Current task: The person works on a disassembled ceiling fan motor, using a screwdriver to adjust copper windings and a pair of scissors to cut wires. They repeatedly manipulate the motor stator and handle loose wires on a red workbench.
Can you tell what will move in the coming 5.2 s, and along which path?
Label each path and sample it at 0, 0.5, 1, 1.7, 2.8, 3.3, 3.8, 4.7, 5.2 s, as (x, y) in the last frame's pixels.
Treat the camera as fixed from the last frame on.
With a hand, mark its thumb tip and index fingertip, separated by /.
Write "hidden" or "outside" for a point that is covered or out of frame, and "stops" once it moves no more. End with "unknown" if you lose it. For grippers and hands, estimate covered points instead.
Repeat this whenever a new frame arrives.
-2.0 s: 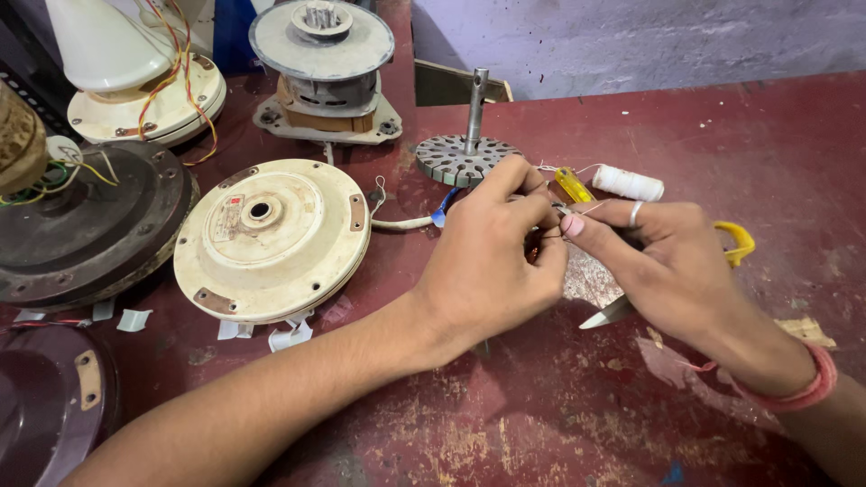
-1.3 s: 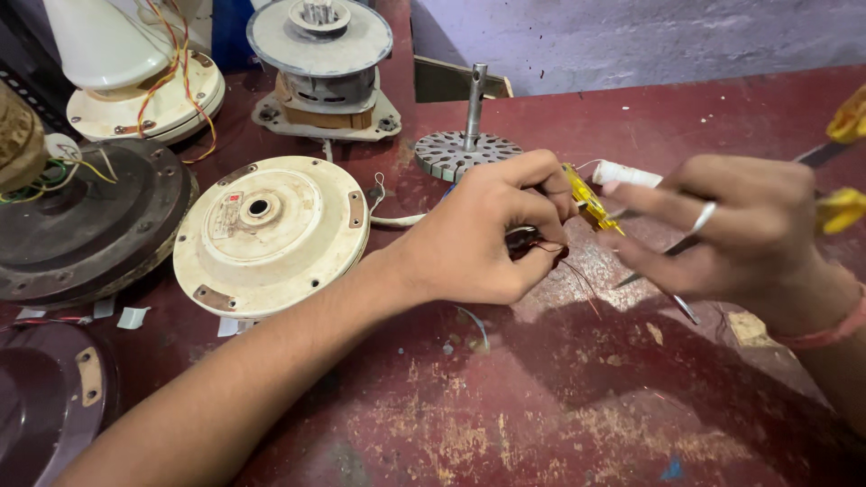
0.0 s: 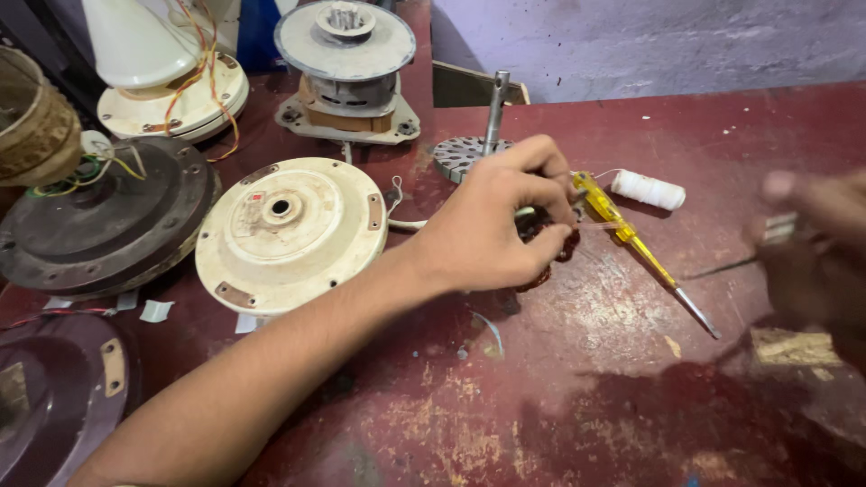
motor stator with copper windings: (536, 235) (536, 236) (530, 243) (538, 250) (525, 312) (530, 316) (535, 232) (535, 238) (526, 226)
yellow-handled scissors: (771, 252) (707, 286) (711, 277) (724, 257) (677, 230) (716, 221) (721, 256) (671, 287) (756, 301)
left hand: (556, 232)/(561, 226) (562, 227)/(578, 211) (534, 212)/(525, 202) (544, 210)/(544, 201) (547, 276)/(552, 273) (552, 283)/(557, 283) (561, 231)/(558, 232) (560, 237)/(553, 225) (548, 221)/(543, 212)
right hand: (667, 214)/(670, 184) (598, 233)/(616, 220) (607, 217)/(608, 220) (640, 192)/(631, 186) (566, 273)/(562, 242) (629, 257)/(624, 243) (632, 198)/(628, 191) (578, 225)/(571, 221) (677, 149)/(656, 159)

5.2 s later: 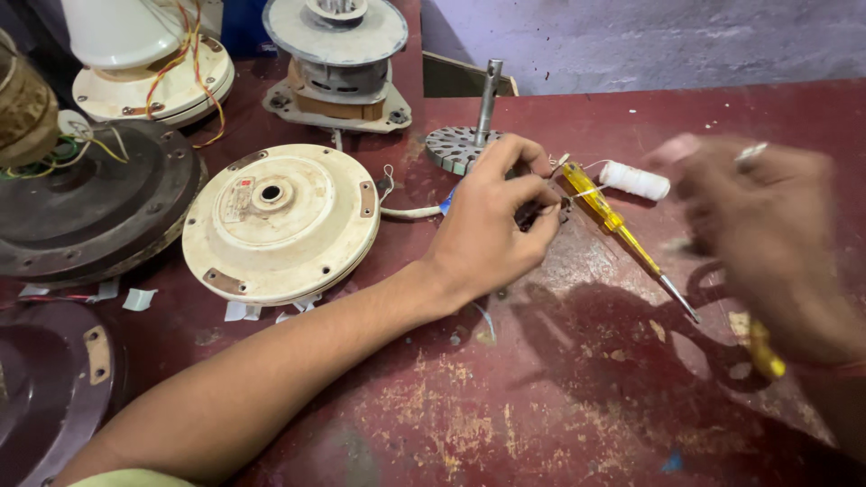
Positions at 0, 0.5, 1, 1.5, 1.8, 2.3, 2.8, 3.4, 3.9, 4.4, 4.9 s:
motor stator with copper windings: (528, 216) (517, 191) (531, 319) (521, 352) (513, 343) (513, 291) (512, 284) (513, 281) (512, 281) (521, 260) (530, 263)
yellow-handled scissors: (744, 291) (778, 218) (757, 209) (683, 216) (692, 217) (772, 232) (754, 246) (731, 260) stops
left hand: (549, 212)/(545, 203) (544, 190)/(538, 180) (566, 280)/(571, 278) (563, 317)/(564, 316) (554, 309)/(557, 311) (545, 255)/(549, 252) (528, 208)/(536, 191) (523, 201)/(534, 199) (497, 260)/(476, 232) (512, 228)/(556, 193) (500, 241)/(527, 263)
right hand: (675, 145)/(654, 155) (713, 135)/(712, 131) (640, 231)/(639, 186) (581, 309)/(577, 268) (588, 301)/(586, 273) (740, 157)/(728, 155) (636, 200)/(649, 186) (605, 216)/(616, 205) (614, 208)/(629, 200) stops

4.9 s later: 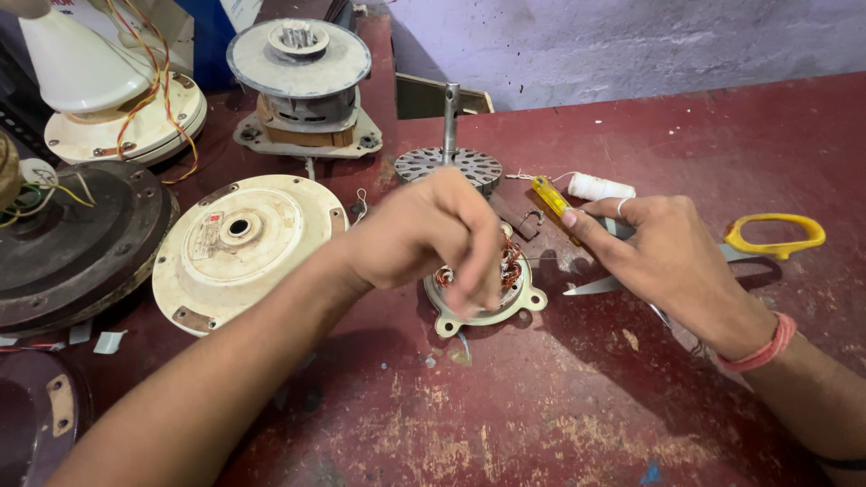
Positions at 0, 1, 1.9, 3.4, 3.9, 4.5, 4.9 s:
yellow-handled scissors: (690, 261) (653, 271) (637, 270) (655, 199) (646, 204) (665, 201) (679, 217)
left hand: (454, 265)/(482, 284) (496, 320)/(513, 220) (517, 314)/(506, 250) (429, 296)/(520, 239) (513, 280)/(517, 271) (506, 274)/(509, 272) (510, 271)/(511, 269)
right hand: (572, 222)/(588, 215) (529, 241)/(542, 230) (527, 232)/(535, 236) (539, 271)/(535, 244) (534, 273)/(527, 247) (546, 276)/(551, 252) (611, 227)/(596, 224)

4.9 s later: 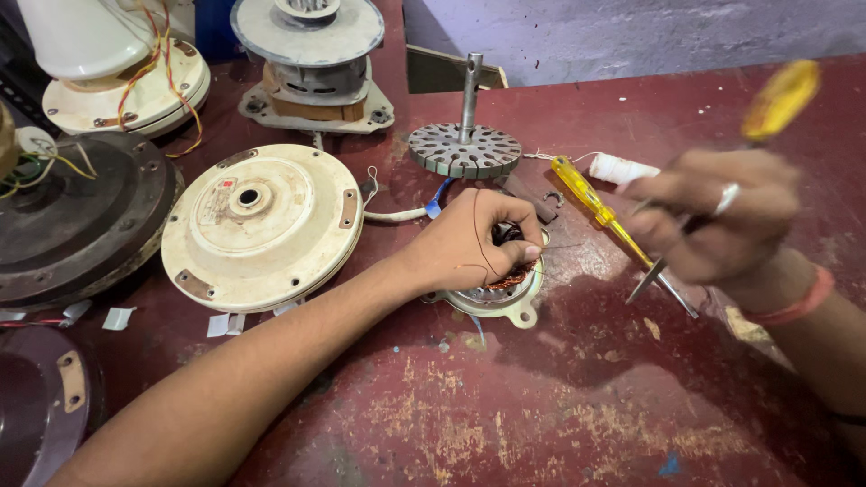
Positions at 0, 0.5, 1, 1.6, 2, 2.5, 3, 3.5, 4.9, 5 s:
motor stator with copper windings: (495, 271) (508, 260) (505, 261) (496, 256) (504, 265) (517, 243) (511, 250) (515, 246) stops
yellow-handled scissors: (717, 196) (679, 260) (687, 254) (722, 226) (709, 229) (710, 188) (700, 184) (700, 182) (697, 175) (706, 173)
left hand: (529, 252)/(529, 250) (536, 234)/(527, 229) (531, 235)/(527, 230) (483, 268)/(541, 210) (476, 321)/(515, 212) (520, 298)/(538, 228) (544, 281)/(537, 258) (539, 269)/(538, 264) stops
right hand: (642, 206)/(625, 203) (551, 223)/(563, 214) (583, 194)/(582, 216) (616, 184)/(626, 170) (598, 192)/(606, 173) (577, 268)/(573, 232) (561, 270)/(563, 241) (560, 268)/(568, 240) (567, 269)/(574, 246) (570, 268)/(579, 244)

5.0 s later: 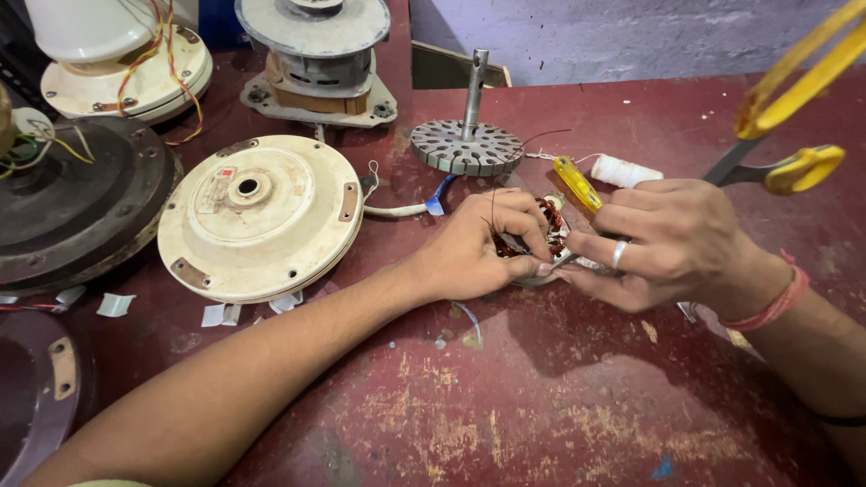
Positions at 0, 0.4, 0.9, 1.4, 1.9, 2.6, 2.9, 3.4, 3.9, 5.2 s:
motor stator with copper windings: (521, 243) (530, 245) (524, 233) (502, 235) (510, 249) (489, 260) (500, 254) (515, 266) (518, 260) (540, 286)
yellow-handled scissors: (714, 176) (740, 233) (723, 259) (687, 271) (676, 269) (688, 274) (685, 271) (675, 264) (669, 271) (689, 233)
left hand: (539, 273)/(540, 264) (545, 272)/(541, 261) (530, 249)/(539, 221) (497, 169)/(520, 158) (534, 242)/(548, 225) (490, 251)/(541, 232) (498, 237)/(527, 207) (546, 219)/(544, 210) (551, 223)/(553, 213) (574, 254)/(574, 244)
right hand: (574, 268)/(584, 244) (638, 244)/(641, 227) (606, 217)/(621, 214) (563, 234)/(580, 235) (566, 222)/(576, 225) (570, 228)/(579, 222) (565, 217)/(574, 209) (567, 210)/(571, 203) (576, 216)/(563, 214) (586, 240)/(585, 219)

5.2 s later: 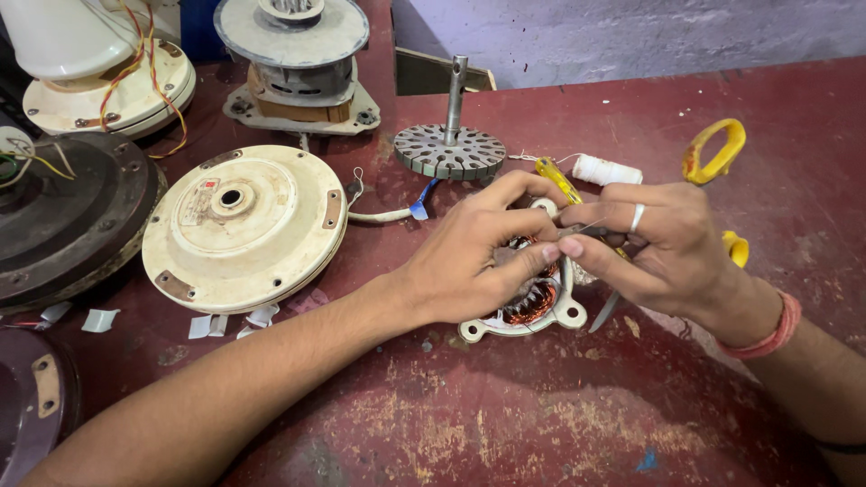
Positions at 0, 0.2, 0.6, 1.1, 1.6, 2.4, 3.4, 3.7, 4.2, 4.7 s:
motor stator with copper windings: (522, 287) (521, 287) (513, 291) (509, 297) (500, 297) hidden (509, 230) (512, 236) (509, 235) (489, 232)
yellow-handled scissors: (663, 230) (675, 216) (768, 234) (651, 219) (664, 207) (670, 270) (667, 270) (653, 275) (639, 281) (730, 221)
left hand: (554, 254)/(554, 244) (552, 252)/(558, 241) (545, 253)/(542, 247) (548, 255)/(547, 254) (543, 251)/(522, 257) (508, 197)/(493, 192) (534, 212)/(530, 206) (536, 212)/(529, 212) (533, 216)/(532, 209) (521, 196)/(524, 188)
right hand: (566, 240)/(565, 219) (580, 243)/(576, 222) (672, 192)/(659, 171) (558, 248)/(550, 223) (578, 231)/(569, 225) (566, 211)/(574, 205) (566, 213)/(580, 173) (559, 212)/(558, 186) (568, 207)/(555, 200) (675, 128)/(656, 127)

